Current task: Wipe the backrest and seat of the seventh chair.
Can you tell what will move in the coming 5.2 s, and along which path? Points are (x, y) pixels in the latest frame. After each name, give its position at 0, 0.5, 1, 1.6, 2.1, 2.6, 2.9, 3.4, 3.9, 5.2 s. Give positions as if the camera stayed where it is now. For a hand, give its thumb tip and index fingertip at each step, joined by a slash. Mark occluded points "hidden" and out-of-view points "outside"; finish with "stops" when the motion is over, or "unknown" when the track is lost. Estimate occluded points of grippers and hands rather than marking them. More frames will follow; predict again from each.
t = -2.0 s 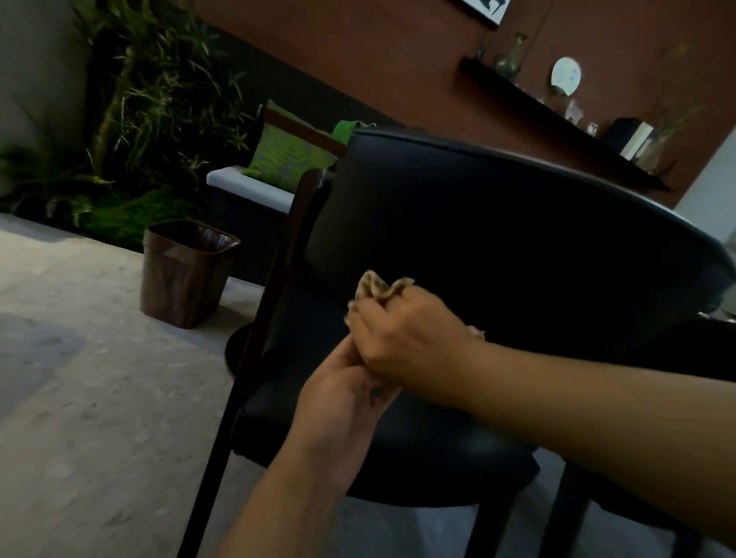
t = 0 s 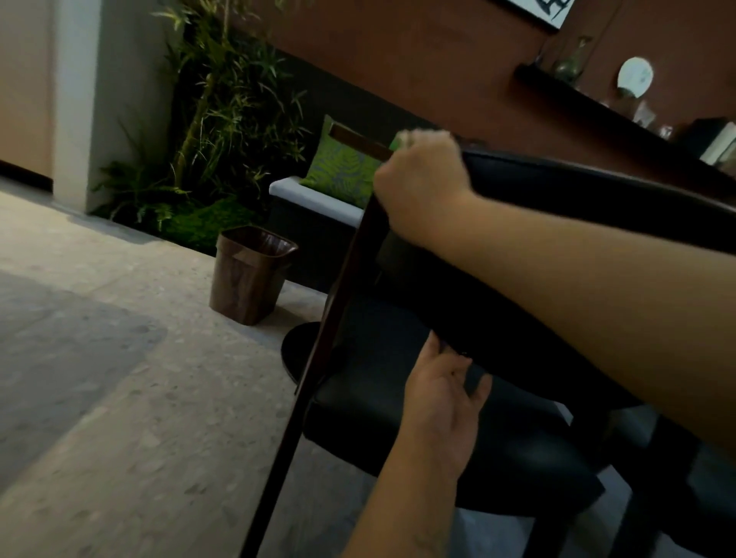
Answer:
checkered cleaning cloth: hidden hidden (442, 307) (339, 364) (372, 387) (433, 415) (488, 436) (619, 453) (573, 442) (566, 436)
left hand: (475, 363)/(467, 312) (469, 389)/(461, 320) (425, 397)/(426, 353) (288, 356)/(302, 340) (338, 376)/(327, 347) (414, 437)/(394, 370) (421, 470)/(395, 374) (419, 469)/(392, 375) (422, 472)/(395, 375) (405, 476)/(396, 376)

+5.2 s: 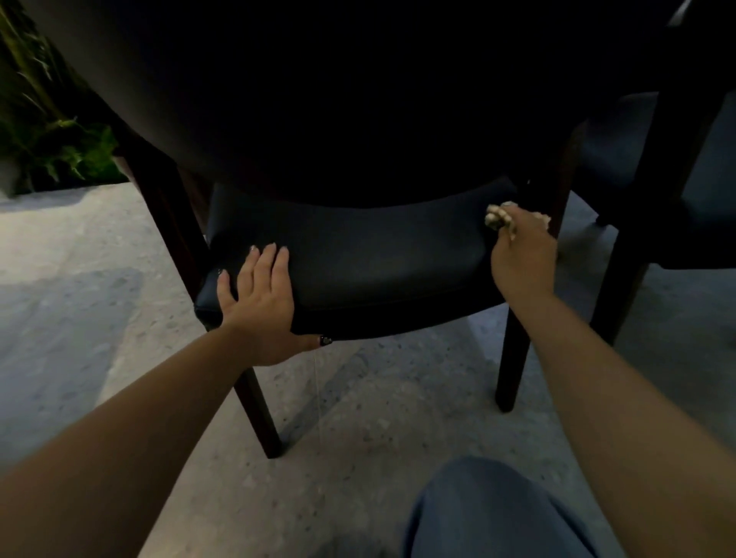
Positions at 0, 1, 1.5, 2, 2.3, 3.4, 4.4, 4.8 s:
checkered cleaning cloth: (506, 219) (452, 234) (436, 244) (208, 296) (210, 302) (438, 325) (538, 276) (483, 300)
left hand: (328, 332)/(283, 243) (326, 334)/(285, 242) (203, 267)/(187, 243) (190, 243)/(201, 256) (196, 279)/(243, 292) (335, 319)/(334, 264) (361, 335)/(372, 270) (361, 335)/(372, 270)
right hand: (511, 226)/(502, 208) (439, 250)/(428, 231) (415, 263)/(410, 237) (209, 340)/(192, 330) (222, 340)/(214, 334) (458, 309)/(440, 299) (557, 265)/(547, 243) (510, 286)/(506, 272)

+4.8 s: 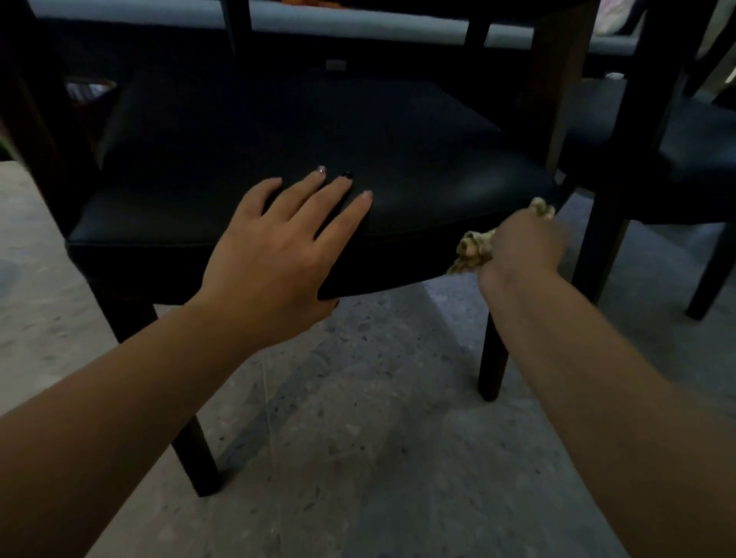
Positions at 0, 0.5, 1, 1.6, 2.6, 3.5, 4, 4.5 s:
checkered cleaning cloth: (485, 244) (341, 252) (160, 296) (348, 274) (554, 235) (303, 308) outside (49, 193)
left hand: (335, 289)/(353, 191) (171, 157)/(194, 119) (143, 177)/(174, 151) (163, 163)/(185, 150) (242, 162)/(246, 149) outside (45, 194)/(109, 188) (161, 320)/(159, 305)
right hand: (519, 221)/(513, 205) (315, 319)/(283, 270) (201, 325)/(178, 311) (366, 306)/(337, 295) (573, 217)/(558, 203) (294, 288)/(247, 290) outside (33, 105)/(22, 64)

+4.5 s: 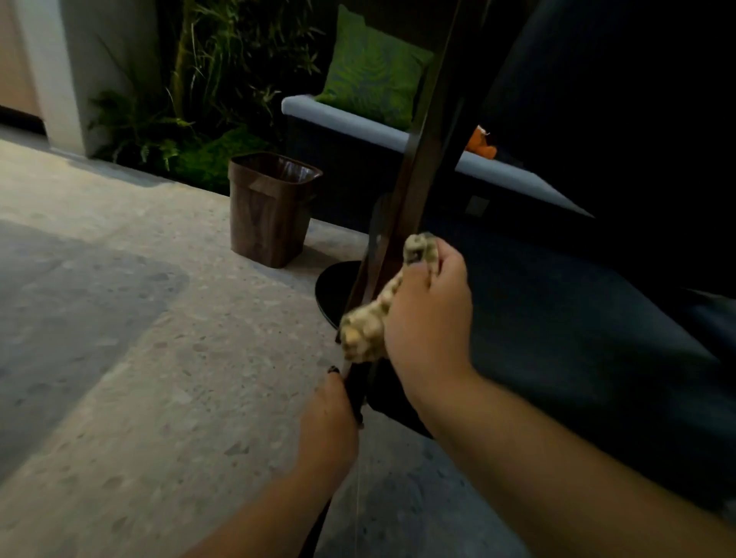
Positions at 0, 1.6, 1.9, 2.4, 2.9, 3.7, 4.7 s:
checkered cleaning cloth: (379, 311) outside (374, 200) outside outside outside outside
left hand: (339, 407)/(339, 390) (332, 380)/(345, 395) (370, 319)/(380, 294) (631, 367)/(639, 310) outside outside outside/(730, 369)
right hand: (413, 255)/(412, 223) (423, 92)/(435, 55) (365, 254)/(362, 250) outside outside outside outside

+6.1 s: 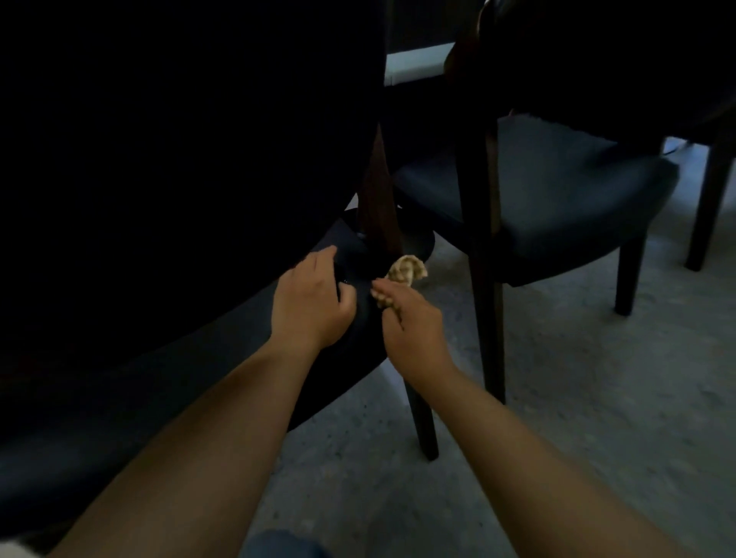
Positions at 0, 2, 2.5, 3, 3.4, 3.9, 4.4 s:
checkered cleaning cloth: (401, 276) outside outside outside outside outside outside
right hand: (390, 306)/(375, 283) outside outside outside outside outside outside

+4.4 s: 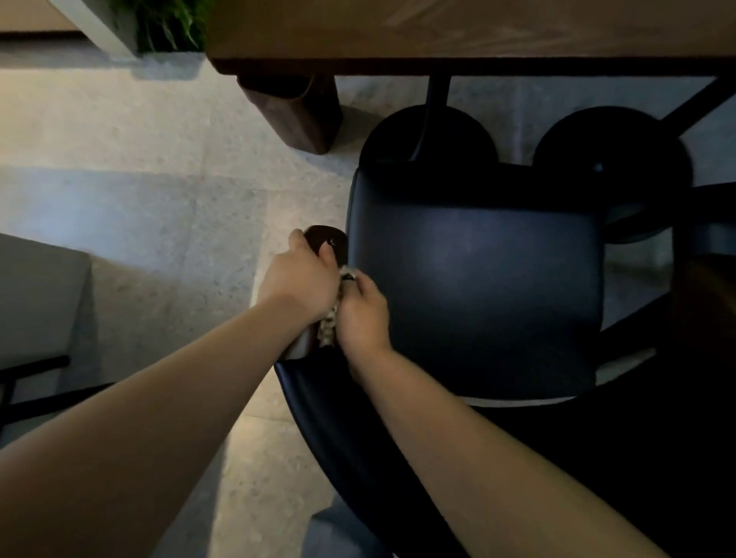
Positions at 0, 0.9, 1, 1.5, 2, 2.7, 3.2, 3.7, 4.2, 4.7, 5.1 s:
checkered cleaning cloth: (333, 311) (349, 314) (348, 330) (360, 331) (351, 360) (366, 355) (341, 367) (330, 368) (407, 452) (400, 451) (424, 410)
left hand: (322, 243)/(302, 243) (320, 238)/(301, 236) (320, 238)/(301, 236) (330, 240)/(304, 238) (347, 258)/(305, 235) (343, 254)/(303, 235) (345, 261)/(302, 233) (345, 262)/(305, 236) (338, 288)/(293, 239) (310, 336)/(291, 313) (309, 333)/(293, 320)
right hand: (345, 282)/(330, 274) (357, 312)/(340, 313) (363, 324)/(341, 316) (366, 327)/(353, 324) (366, 373)/(334, 338) (369, 369)/(350, 354) (355, 372)/(334, 361) (339, 358)/(333, 345) (424, 412)/(395, 383) (418, 449)/(375, 420) (424, 376)/(402, 362)

